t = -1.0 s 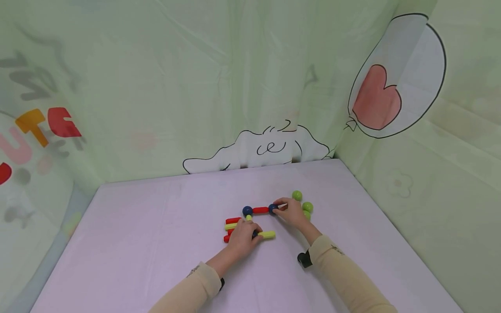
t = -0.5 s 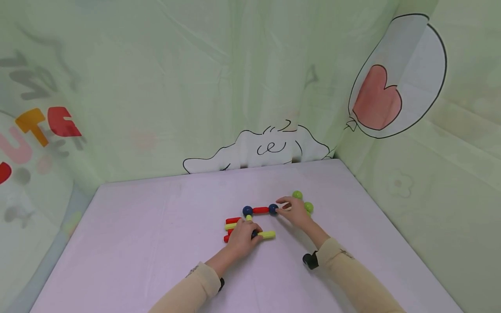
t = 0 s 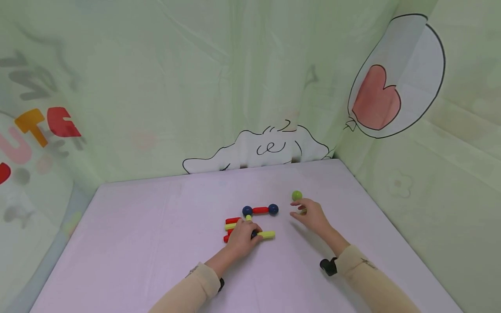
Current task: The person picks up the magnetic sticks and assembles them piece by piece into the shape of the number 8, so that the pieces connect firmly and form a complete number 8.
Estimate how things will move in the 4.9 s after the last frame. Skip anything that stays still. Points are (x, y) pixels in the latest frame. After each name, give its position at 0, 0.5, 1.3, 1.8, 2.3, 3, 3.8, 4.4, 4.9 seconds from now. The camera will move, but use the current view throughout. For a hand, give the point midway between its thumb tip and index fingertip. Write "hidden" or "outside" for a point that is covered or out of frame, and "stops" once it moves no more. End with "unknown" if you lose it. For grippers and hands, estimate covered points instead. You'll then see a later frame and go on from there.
green magnetic ball: (306, 215) (306, 215) (293, 229) (282, 234) (280, 235) (279, 231) stops
left hand: (274, 234) (274, 234) (274, 234) (274, 234) (274, 234) (271, 230) (244, 216) stops
right hand: (303, 209) (312, 213) (304, 226) (294, 232) (291, 233) (291, 229) stops

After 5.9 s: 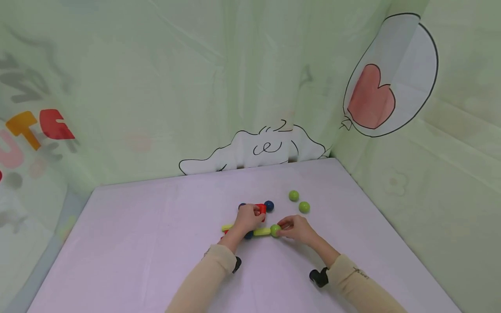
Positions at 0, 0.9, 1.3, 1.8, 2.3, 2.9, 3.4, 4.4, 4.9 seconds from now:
red magnetic stick: (262, 212) (269, 217) (272, 216) (272, 217) (272, 217) (271, 215) stops
red magnetic stick: (225, 232) (225, 232) (225, 232) (225, 232) (225, 232) (225, 232) (225, 232) (235, 226) (237, 230)
left hand: (274, 212) (281, 216) (284, 217) (282, 217) (264, 217) (239, 226) (242, 225) (249, 228) (252, 231)

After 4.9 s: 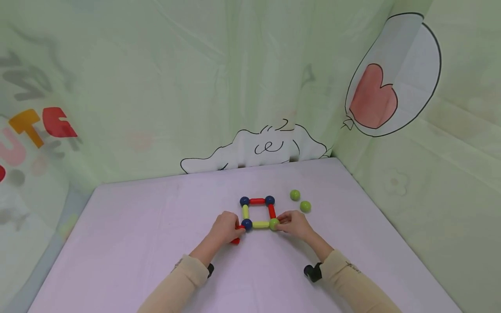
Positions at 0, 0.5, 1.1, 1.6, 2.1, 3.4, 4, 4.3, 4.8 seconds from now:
green magnetic ball: (305, 206) (305, 206) (305, 206) (305, 206) hidden (296, 222) (283, 236) (273, 243) (259, 251)
red magnetic stick: (239, 229) (244, 238) stops
left hand: (253, 230) (258, 233) (260, 237) (259, 236) (258, 230) (261, 225) stops
right hand: (288, 223) (287, 223) (287, 223) (287, 223) (301, 206) (307, 219) (294, 232) (285, 240) (272, 248)

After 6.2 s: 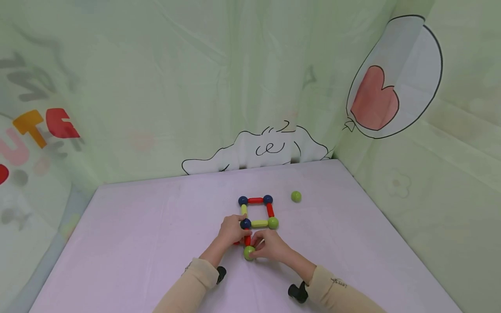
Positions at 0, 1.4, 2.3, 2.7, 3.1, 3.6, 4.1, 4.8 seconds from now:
red magnetic stick: (236, 243) (231, 240) (234, 242) (241, 242) (252, 242) (264, 243) (264, 249) (263, 249)
right hand: (262, 251) (247, 244) (250, 244) (256, 243) (267, 243) (278, 245) (280, 250) (280, 250)

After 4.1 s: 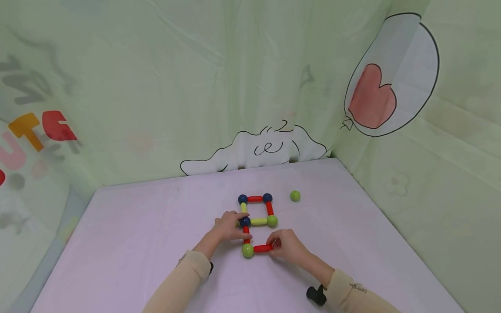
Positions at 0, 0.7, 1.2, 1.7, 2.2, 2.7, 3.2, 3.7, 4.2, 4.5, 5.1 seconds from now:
green magnetic ball: (295, 196) (295, 196) (295, 196) (295, 196) (295, 196) (295, 196) (294, 202) (290, 222) (282, 242) (279, 248) (276, 250)
right hand: (279, 249) (279, 249) (280, 243) (289, 218) (302, 197) (306, 195) (303, 201) (300, 220) (292, 240) (289, 247) (287, 248)

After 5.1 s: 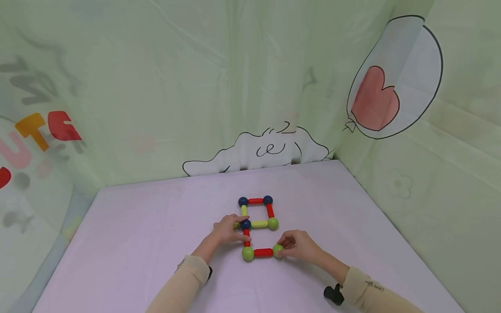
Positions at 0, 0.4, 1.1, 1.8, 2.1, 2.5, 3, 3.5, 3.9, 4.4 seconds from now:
yellow magnetic stick: (236, 225) (236, 225) (236, 225) (224, 228) (223, 221) (238, 216) (259, 232) (269, 235) stops
left hand: (262, 227) (261, 227) (256, 228) (237, 228) (236, 222) (250, 219) (271, 230) (280, 237) stops

